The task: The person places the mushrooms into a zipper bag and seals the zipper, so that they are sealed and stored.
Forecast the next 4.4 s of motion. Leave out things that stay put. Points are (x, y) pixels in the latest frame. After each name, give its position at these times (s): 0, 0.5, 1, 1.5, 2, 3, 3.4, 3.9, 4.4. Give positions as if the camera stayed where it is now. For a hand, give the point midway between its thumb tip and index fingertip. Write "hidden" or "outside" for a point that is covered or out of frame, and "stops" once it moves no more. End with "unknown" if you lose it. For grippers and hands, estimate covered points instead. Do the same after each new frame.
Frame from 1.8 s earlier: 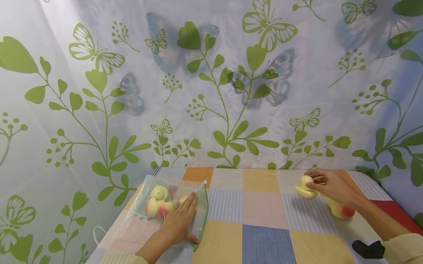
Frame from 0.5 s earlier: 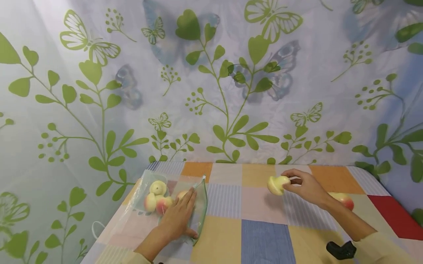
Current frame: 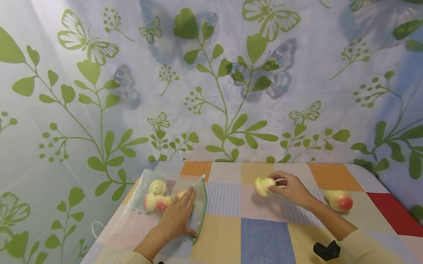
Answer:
yellow and pink toy mushroom: (264, 186) (254, 187) (250, 188) (238, 191) (229, 193) (201, 205) (197, 203) (196, 200) (196, 199)
right hand: (271, 184) (262, 185) (258, 186) (246, 188) (237, 191) (209, 203) (202, 202) (201, 201) (201, 199)

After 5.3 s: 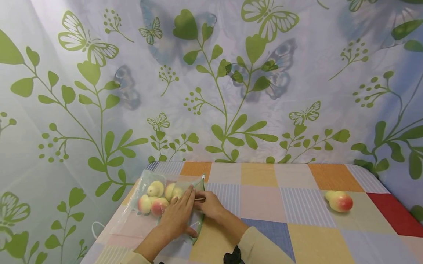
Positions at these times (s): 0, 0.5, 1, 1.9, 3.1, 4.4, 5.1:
right hand: (193, 201) (202, 199) (210, 196) (237, 190) (275, 182) (325, 183) (327, 192)

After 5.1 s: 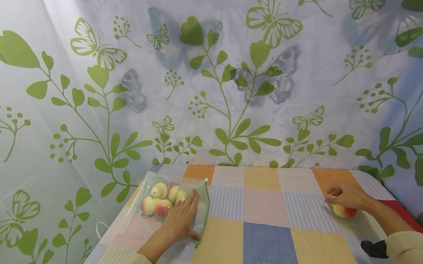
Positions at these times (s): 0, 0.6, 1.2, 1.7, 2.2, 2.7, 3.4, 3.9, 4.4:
yellow and pink toy mushroom: (343, 210) (338, 205) (325, 196) (312, 193) (296, 193) (280, 192) (258, 194) (240, 198) (227, 199)
right hand: (331, 197) (330, 195) (324, 190) (315, 187) (301, 188) (287, 188) (267, 191) (249, 195) (236, 197)

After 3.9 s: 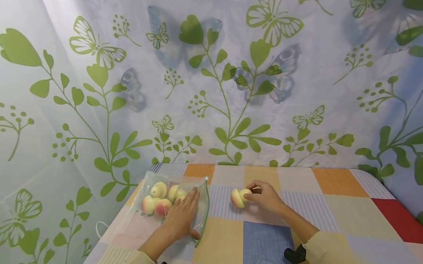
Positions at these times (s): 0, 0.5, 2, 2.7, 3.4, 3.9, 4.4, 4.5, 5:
yellow and pink toy mushroom: (240, 197) (227, 198) (201, 205) (199, 205) (198, 204) hidden hidden hidden hidden
right hand: (249, 194) (236, 196) (207, 203) (204, 204) (201, 204) (198, 204) (197, 204) (199, 204) (216, 195)

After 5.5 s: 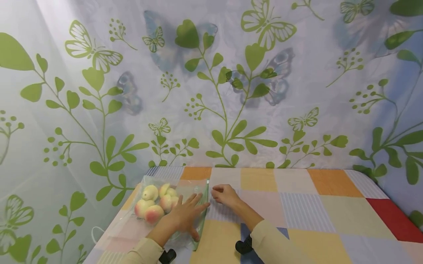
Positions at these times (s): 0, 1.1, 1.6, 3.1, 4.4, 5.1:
left hand: (207, 222) (206, 182) (205, 176) stops
right hand: (215, 191) (208, 192) (208, 192) (207, 182) (207, 190) (207, 195)

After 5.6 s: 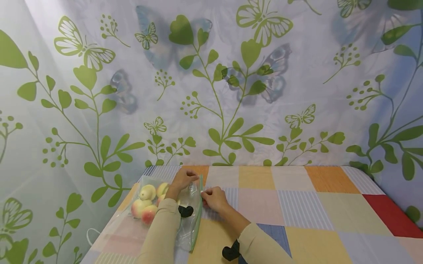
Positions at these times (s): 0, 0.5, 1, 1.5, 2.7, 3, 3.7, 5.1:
right hand: (204, 196) (204, 199) (204, 204) (204, 206) (203, 212) (202, 213) (203, 217) (202, 224)

